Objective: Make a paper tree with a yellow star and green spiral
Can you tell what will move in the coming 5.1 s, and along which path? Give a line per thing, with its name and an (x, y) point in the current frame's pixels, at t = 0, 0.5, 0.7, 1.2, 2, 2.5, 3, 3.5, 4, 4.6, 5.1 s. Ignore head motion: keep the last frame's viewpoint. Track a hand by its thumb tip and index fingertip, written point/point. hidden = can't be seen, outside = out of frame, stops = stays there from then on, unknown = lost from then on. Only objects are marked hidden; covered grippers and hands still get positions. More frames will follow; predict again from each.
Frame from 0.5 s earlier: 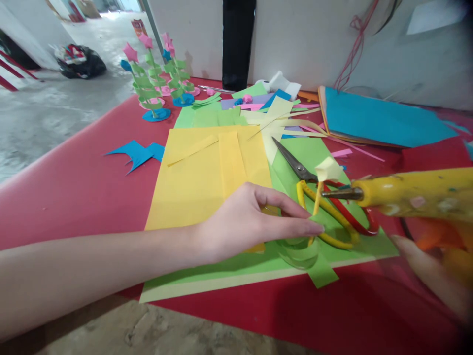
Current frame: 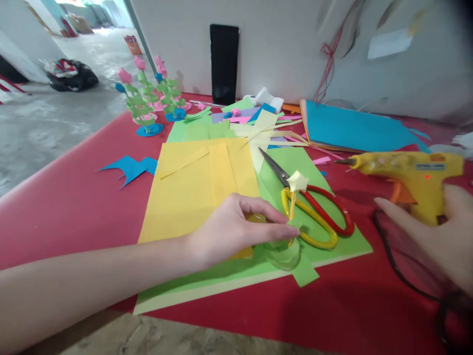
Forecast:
yellow hot glue gun: hidden (414, 190) (424, 199) stops
yellow stick with paper star: (293, 200) (292, 193) (305, 179) (345, 160) (372, 154) (373, 148) (343, 165) (329, 177) (326, 177) (322, 179) (329, 179)
green paper spiral strip: (283, 250) (288, 251) (302, 254) (306, 267) (312, 248) hidden hidden hidden hidden (285, 210) (293, 208)
left hand: (300, 233)/(291, 237) (304, 228)/(293, 231) (317, 224)/(304, 228) (360, 215)/(342, 220) unknown

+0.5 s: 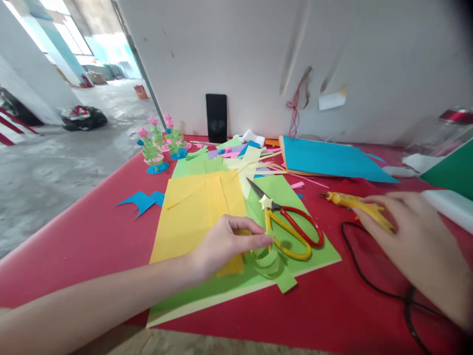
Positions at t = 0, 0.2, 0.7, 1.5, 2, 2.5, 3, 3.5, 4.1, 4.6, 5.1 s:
yellow hot glue gun: (362, 206) (370, 213) stops
yellow stick with paper star: (267, 215) (270, 206) (281, 196) (290, 194) (288, 191) (284, 198) (279, 205) (277, 205) (276, 206) (273, 208) (269, 208)
green paper spiral strip: (266, 259) (270, 258) (264, 261) (267, 249) (264, 225) (252, 230) (250, 229) (250, 227) (248, 227) (251, 225) (254, 225)
left hand: (276, 241)/(269, 244) (278, 236)/(272, 240) (286, 227)/(280, 231) (278, 227)/(270, 220) (279, 217)/(276, 216) (274, 206)/(271, 207) (272, 203)/(267, 204) (262, 201)/(261, 198) (261, 202)/(259, 200) (270, 201)/(263, 189) (269, 199)/(263, 186)
right hand: (354, 215)/(361, 211) (309, 236)/(305, 238) (275, 234)/(275, 237) (278, 233)/(279, 236) (278, 231)/(282, 235) (279, 235)/(278, 236) (277, 235)/(275, 235) (279, 237)/(277, 238) (276, 233)/(273, 236) (275, 239)/(271, 238) (273, 241)/(272, 242)

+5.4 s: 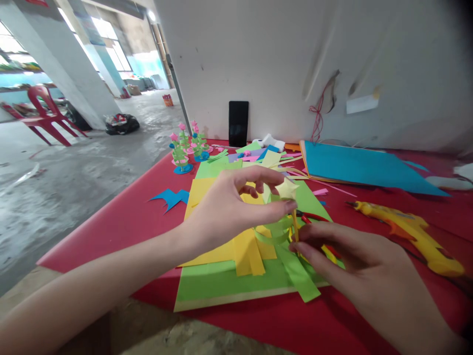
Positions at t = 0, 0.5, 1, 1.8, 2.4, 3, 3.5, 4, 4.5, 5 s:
yellow stick with paper star: (293, 211) (295, 211) (294, 212) (295, 214) (312, 196) (341, 186) (331, 195) (326, 197) (322, 199) (321, 190)
green paper spiral strip: (278, 226) (279, 226) (279, 227) (281, 225) (286, 213) (309, 193) (310, 193) (310, 196) (307, 202) (312, 205)
left hand: (298, 203)/(289, 191) (297, 201)/(291, 189) (295, 200)/(293, 189) (301, 207)/(294, 196) (272, 176)/(277, 179) (290, 204)/(294, 195) (312, 236)/(307, 239) (308, 231)/(308, 234) stops
right hand: (300, 248)/(298, 246) (297, 247)/(296, 245) (296, 248)/(295, 246) (297, 249)/(294, 251) (305, 233)/(306, 235) (319, 212)/(313, 210) (311, 225)/(308, 220) (310, 225)/(307, 223) (316, 220)/(310, 208) (323, 215)/(321, 219)

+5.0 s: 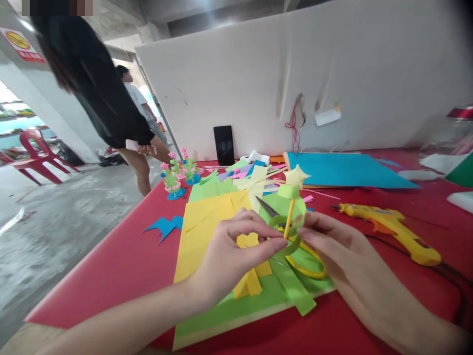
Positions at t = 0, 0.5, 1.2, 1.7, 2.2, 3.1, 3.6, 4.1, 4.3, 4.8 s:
yellow stick with paper star: (292, 204) (288, 202) (288, 203) (290, 205) (299, 204) (283, 215) (281, 217) (286, 216) (287, 216) (282, 215)
green paper spiral strip: (287, 219) (291, 219) (291, 226) (296, 228) (298, 230) (282, 224) stops
left hand: (286, 242)/(285, 246) (288, 241)/(290, 244) (284, 239)/(286, 241) (288, 242)/(290, 244) (282, 234)/(287, 236) (280, 231)/(274, 234) (281, 233)/(280, 236) (283, 237)/(282, 236) (284, 238)/(284, 238) (280, 236)/(283, 235)
right hand: (296, 227)/(297, 231) (306, 230)/(298, 218) (298, 237)/(291, 238) (295, 242)/(290, 234) (289, 237)/(286, 225) (278, 249)/(281, 243) (279, 250)/(279, 250) (281, 249)/(284, 250) (282, 248)/(282, 246) (278, 250)/(276, 249)

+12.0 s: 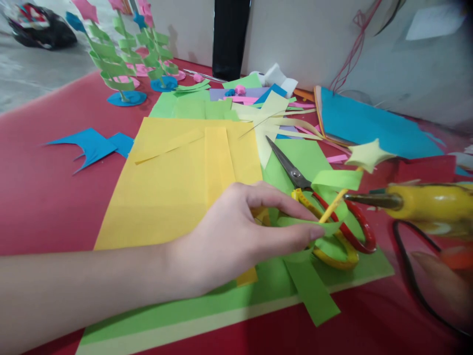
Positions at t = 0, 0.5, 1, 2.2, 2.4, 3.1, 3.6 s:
yellow stick with paper star: (343, 193) (334, 189) (326, 169) hidden hidden hidden hidden
green paper spiral strip: (319, 215) (319, 216) (325, 201) hidden hidden hidden hidden
left hand: (327, 234)/(325, 240) (322, 229)/(314, 233) (324, 211)/(307, 213) unknown

